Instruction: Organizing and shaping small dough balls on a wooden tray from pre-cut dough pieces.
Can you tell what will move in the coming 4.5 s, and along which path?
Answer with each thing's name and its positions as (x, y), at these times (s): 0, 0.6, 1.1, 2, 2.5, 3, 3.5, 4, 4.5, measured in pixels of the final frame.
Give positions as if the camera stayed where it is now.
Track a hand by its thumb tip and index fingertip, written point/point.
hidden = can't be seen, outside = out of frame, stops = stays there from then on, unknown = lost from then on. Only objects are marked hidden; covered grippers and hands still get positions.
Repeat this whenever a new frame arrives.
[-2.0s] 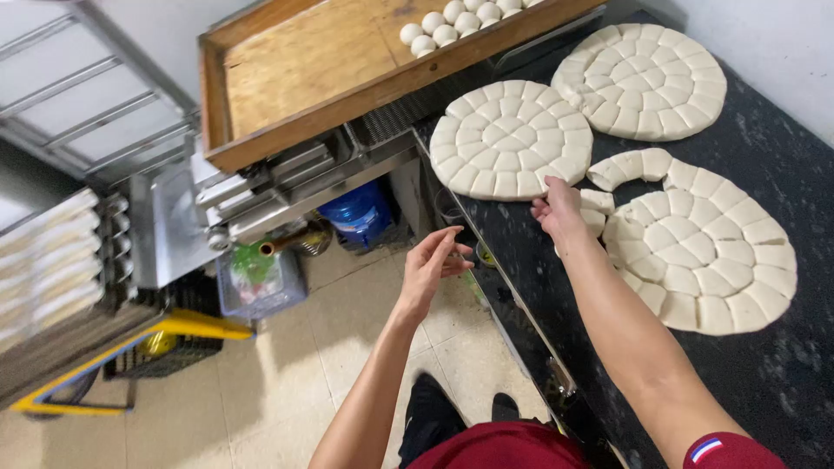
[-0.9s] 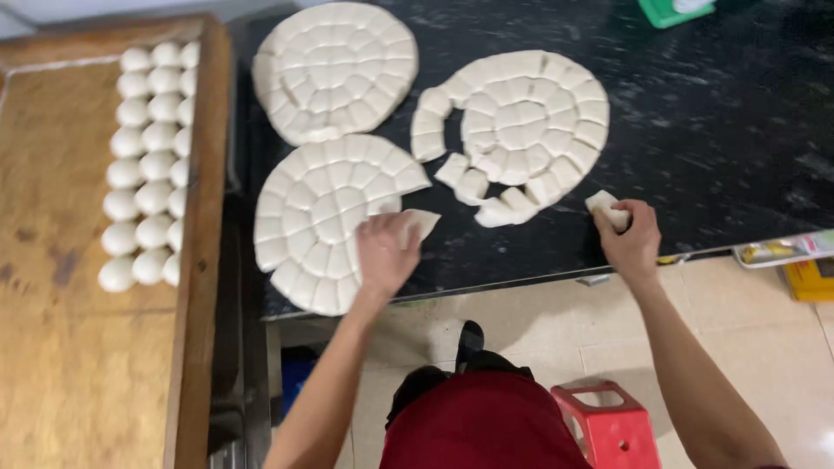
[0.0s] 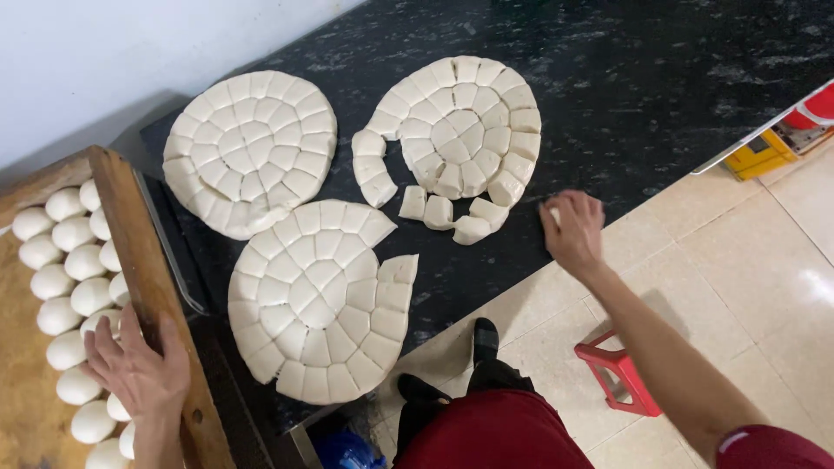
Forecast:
white dough piece: (556, 215) (593, 162) (574, 152) (561, 151) (573, 164) (432, 136) outside outside outside
left hand: (169, 327)/(132, 320) (171, 328)/(139, 321) (167, 325)/(138, 323) (166, 324)/(137, 322) (144, 332)/(123, 326) outside outside outside (8, 388)/outside
right hand: (547, 200)/(558, 197) (570, 153)/(587, 151) (556, 145)/(571, 147) (549, 146)/(559, 145) (548, 164)/(563, 170) (421, 152)/(419, 124) outside outside (400, 251)/(412, 243)

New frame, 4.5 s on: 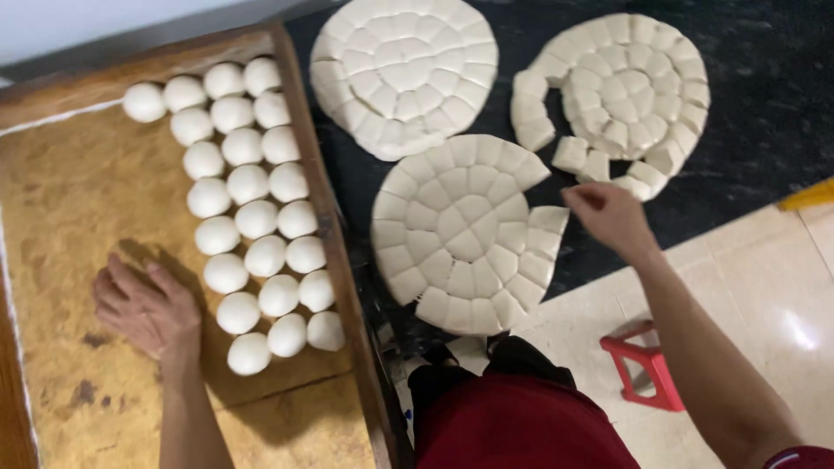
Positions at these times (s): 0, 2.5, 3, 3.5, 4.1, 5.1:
white dough piece: (549, 219) (697, 195) (715, 173) (731, 154) (617, 104) (107, 108)
right hand: (566, 194)/(572, 190) (685, 183)/(701, 180) (705, 161)/(719, 165) (725, 139)/(733, 143) (605, 128)/(615, 104) (161, 65)/(148, 49)

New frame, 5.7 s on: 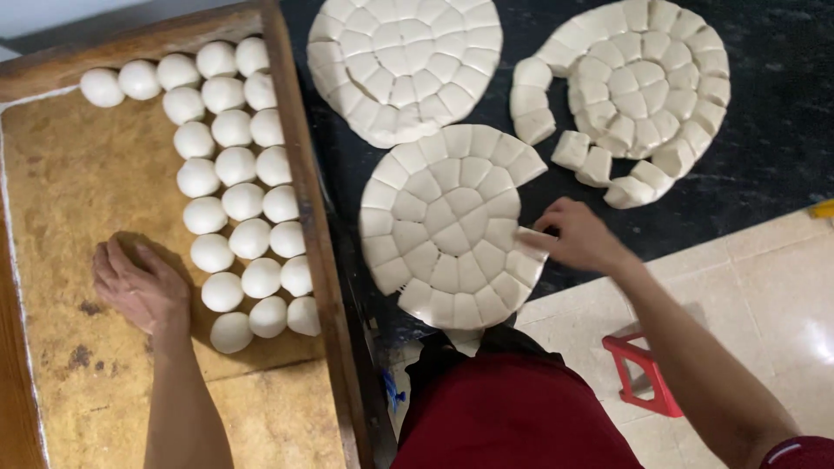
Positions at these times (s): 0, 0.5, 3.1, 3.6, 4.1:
white dough piece: (532, 244) (689, 198) (754, 166) (746, 157) (740, 157)
right hand: (530, 236)/(539, 232) (694, 186)/(710, 167) (746, 148)/(757, 155) (732, 137)/(743, 150) (735, 140)/(750, 150)

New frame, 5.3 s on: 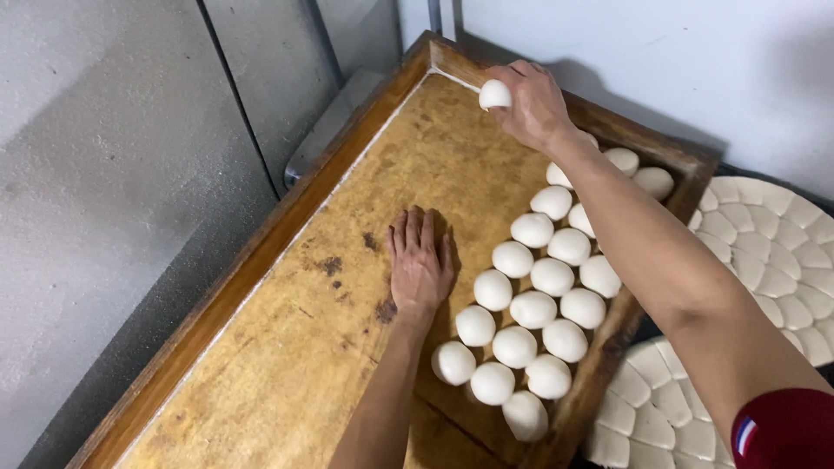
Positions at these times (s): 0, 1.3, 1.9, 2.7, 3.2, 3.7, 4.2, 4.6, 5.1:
white dough piece: (495, 95) (482, 110) stops
left hand: (448, 235)/(426, 210) (438, 253)/(423, 224) (386, 292)/(363, 264) (389, 293)/(360, 267) (385, 294)/(363, 271) stops
right hand: (494, 112)/(490, 75) outside outside outside outside outside outside outside outside

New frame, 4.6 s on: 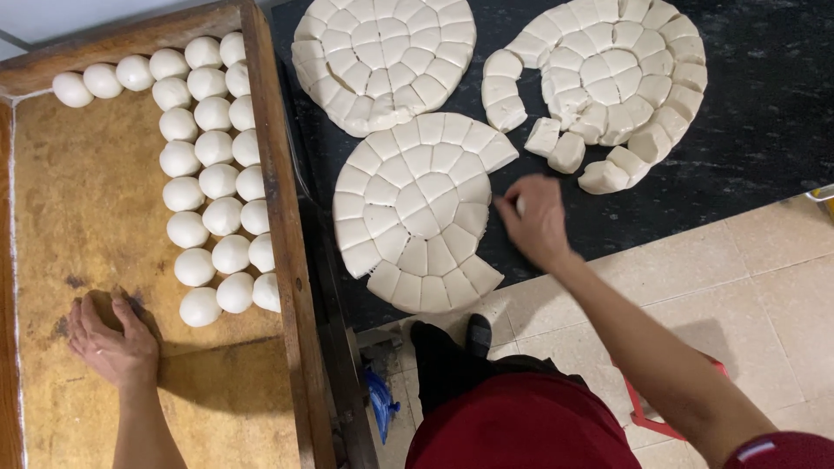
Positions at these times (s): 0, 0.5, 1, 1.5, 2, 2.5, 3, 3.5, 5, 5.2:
white dough piece: (523, 205) (533, 219) (494, 184) (47, 95) (40, 99) stops
white dough piece: (472, 218) (472, 218) (472, 218) (472, 218) (472, 218) (472, 218) (466, 212) (591, 207) (535, 247) (523, 199)
left hand: (119, 297)/(90, 298) (120, 301)/(92, 300) (121, 302)/(83, 298) (110, 299)/(66, 292) (111, 299)/(71, 293) (121, 302)/(86, 294) (118, 301)/(89, 302) (120, 300)/(90, 299) (121, 298)/(93, 302) (119, 305)/(92, 306)
right hand: (503, 196)/(518, 194) (513, 215)/(525, 209) (493, 205)/(492, 177) (62, 116)/(9, 73) (22, 78)/outside (430, 130)/(430, 120) (448, 218)/(465, 215) (579, 206)/(596, 180) (518, 250)/(529, 243) (499, 192)/(516, 190)

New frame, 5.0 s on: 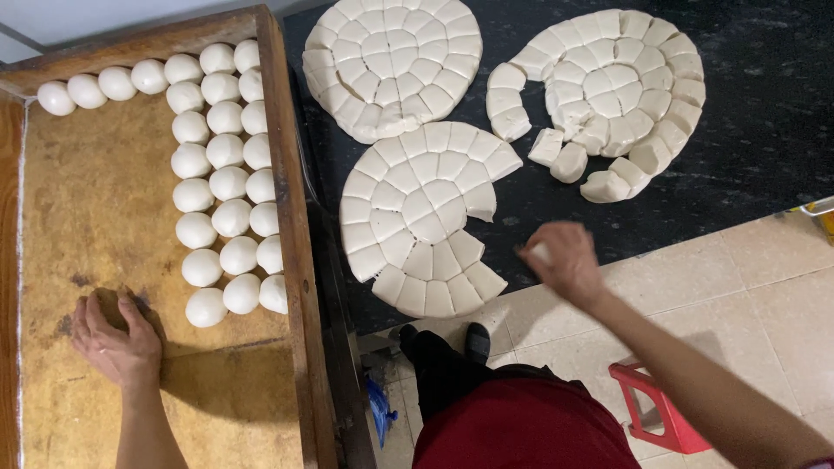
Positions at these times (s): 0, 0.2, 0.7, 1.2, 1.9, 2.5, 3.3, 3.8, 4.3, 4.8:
white dough piece: (540, 251) (527, 205) (513, 228) (520, 245) (544, 195) (439, 157) (9, 105) (26, 110) stops
white dough piece: (486, 280) (486, 280) (486, 280) (486, 280) (486, 280) (486, 280) hidden hidden (475, 288) (564, 225)
left hand: (126, 296)/(97, 299) (123, 303)/(96, 303) (122, 299)/(94, 300) (122, 295)/(92, 297) (123, 299)/(95, 299) (123, 303)/(89, 294) (111, 300)/(71, 293) (125, 305)/(88, 295) (118, 306)/(91, 297) (121, 308)/(94, 301)
right hand: (522, 255)/(534, 248) (504, 198)/(521, 196) (493, 225)/(504, 222) (502, 245)/(509, 240) (528, 185)/(538, 185) (427, 180)/(424, 141) (28, 116)/outside (269, 94)/(264, 80) (467, 289)/(486, 287) (548, 219)/(561, 205)

